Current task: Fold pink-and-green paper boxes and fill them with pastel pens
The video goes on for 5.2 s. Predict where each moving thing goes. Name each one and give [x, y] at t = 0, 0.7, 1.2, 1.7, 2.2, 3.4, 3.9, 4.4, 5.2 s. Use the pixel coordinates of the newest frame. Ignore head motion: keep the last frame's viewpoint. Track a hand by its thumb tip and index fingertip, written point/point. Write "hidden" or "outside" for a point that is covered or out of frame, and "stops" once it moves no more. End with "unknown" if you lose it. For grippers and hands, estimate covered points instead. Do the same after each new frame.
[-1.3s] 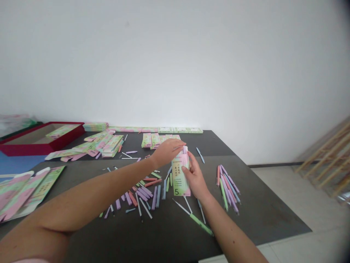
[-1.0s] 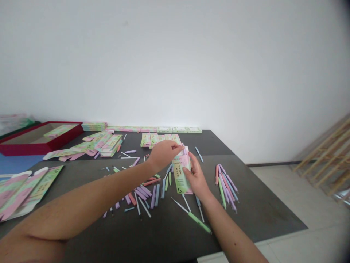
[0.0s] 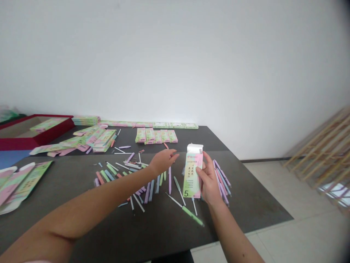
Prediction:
pink-and-green paper box: [193, 172] [188, 193] [187, 201] [187, 204] [190, 210] [165, 134] stops
pink-and-green paper box: [28, 184] [28, 184] [28, 184] [28, 184] [28, 184] [28, 184] [23, 188] [52, 174] [184, 184]
flat pink-and-green box blank: [14, 184] [14, 184] [14, 184] [14, 184] [14, 184] [14, 184] outside outside outside
left hand: [180, 157]/[178, 157] [183, 169]/[185, 171] [184, 174]/[187, 171] [180, 174]/[183, 176] [179, 185]/[186, 182] [117, 163]/[121, 159] [16, 190]/[3, 194] [36, 180]/[51, 181] [162, 219]/[162, 192]
right hand: [197, 168]/[202, 153] [185, 180]/[189, 170] [181, 188]/[195, 163] [181, 191]/[194, 166] [181, 188]/[187, 166] [162, 129]/[164, 130] [156, 136]/[159, 135] [144, 159]/[146, 156] [200, 167]/[177, 168]

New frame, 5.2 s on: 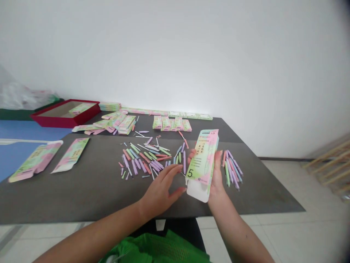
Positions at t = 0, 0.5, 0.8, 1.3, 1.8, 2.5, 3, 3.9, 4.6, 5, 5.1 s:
pink-and-green paper box: [203, 161] [198, 161] [197, 162] [197, 162] [199, 161] [203, 160] [207, 161] [210, 159] [209, 159] [204, 169] [202, 167]
left hand: [181, 187]/[183, 166] [189, 189]/[195, 184] [187, 191]/[194, 190] [188, 190]/[190, 189] [188, 185]/[181, 174] [185, 178]/[180, 174] [187, 176]/[185, 172] [187, 176]/[189, 178] [186, 181]/[186, 168] [198, 185]/[205, 166] [197, 183]/[204, 167]
right hand: [219, 148]/[196, 149] [212, 150]/[193, 150] [209, 152]/[192, 152] [208, 154]/[190, 153] [216, 154]/[197, 149] [219, 157]/[200, 149] [222, 161]/[204, 150] [213, 168]/[202, 154] [201, 166]/[207, 155] [196, 175]/[201, 159] [198, 180]/[201, 161]

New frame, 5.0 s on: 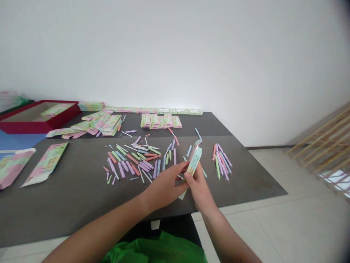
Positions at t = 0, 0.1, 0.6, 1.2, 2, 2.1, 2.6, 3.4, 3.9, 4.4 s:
pink-and-green paper box: [192, 167] [189, 164] [158, 152] [127, 139] [137, 143] [139, 143] [142, 145] [175, 160] [181, 168] [174, 163]
blue pen: hidden hidden [225, 154] [225, 154] [225, 154] [225, 154] [226, 154] [221, 146] [210, 163] [168, 157]
left hand: [187, 183]/[194, 163] [186, 181]/[193, 164] [159, 157]/[159, 150] [131, 146]/[131, 139] [140, 148]/[140, 145] [142, 149]/[141, 146] [145, 151]/[144, 146] [168, 172]/[171, 161] [169, 178]/[177, 165] [168, 174]/[172, 166]
right hand: [184, 173]/[189, 156] [186, 178]/[190, 158] [228, 173]/[226, 174] [207, 179]/[205, 180] [213, 169]/[215, 172] [229, 160]/[230, 164] [227, 166]/[231, 167] [236, 157]/[231, 155] [227, 165]/[221, 168] [217, 140]/[217, 143]

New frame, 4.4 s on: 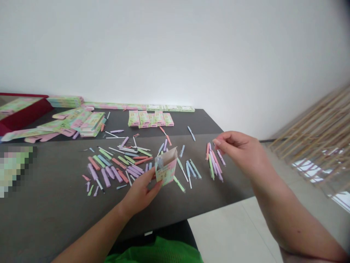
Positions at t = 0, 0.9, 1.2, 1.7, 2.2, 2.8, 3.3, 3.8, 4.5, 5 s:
pink-and-green paper box: [166, 167] [166, 167] [169, 169] [171, 171] [175, 177] [174, 181] [174, 182] [173, 177] [168, 171] [168, 171]
pink pen: [214, 159] [217, 158] [219, 144] [194, 161] [191, 164] [175, 161] hidden hidden hidden hidden
green pen: [212, 168] [212, 168] [212, 168] [212, 168] [212, 168] [212, 168] [212, 168] [212, 168] [212, 168] [220, 164]
left hand: [160, 181]/[164, 171] [163, 180]/[167, 168] [162, 181]/[166, 169] [165, 183]/[170, 172] [168, 189]/[174, 176] [170, 190]/[175, 175] [170, 189]/[175, 174] [168, 187]/[172, 171] [165, 182]/[168, 169] [165, 182]/[168, 169]
right hand: [213, 142]/[212, 145] [223, 163]/[225, 167] [239, 154]/[237, 154] [216, 160]/[210, 160] [197, 161]/[194, 163] [175, 161]/[170, 155] [176, 157]/[180, 161] [184, 156]/[185, 152] [217, 171]/[218, 174] [224, 171]/[227, 175]

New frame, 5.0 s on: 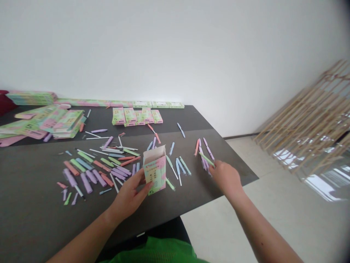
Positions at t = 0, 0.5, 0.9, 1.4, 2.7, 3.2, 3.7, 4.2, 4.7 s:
pink-and-green paper box: [155, 171] [161, 173] [165, 177] [166, 176] [160, 171] [159, 169] [164, 172] stops
green pen: [207, 160] [197, 163] [167, 170] [165, 167] hidden hidden hidden hidden hidden
coral pen: [197, 148] [197, 148] [197, 148] [197, 148] [197, 144] [195, 144] [194, 163] [182, 162] [165, 167]
left hand: [152, 182]/[156, 169] [155, 186]/[159, 170] [155, 190]/[161, 174] [157, 191]/[163, 174] [152, 185]/[157, 172] [151, 183]/[155, 170] [154, 187]/[157, 172] stops

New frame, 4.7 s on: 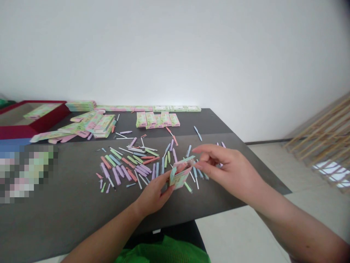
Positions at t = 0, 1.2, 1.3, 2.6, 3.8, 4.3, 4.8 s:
pink-and-green paper box: [181, 173] [173, 171] [175, 171] [182, 174] [181, 181] stops
purple pen: [221, 163] [221, 163] [222, 164] hidden [177, 168] [181, 168] [185, 171]
right hand: [194, 164]/[190, 155] [235, 162]/[233, 164] [226, 169]/[228, 173] unknown

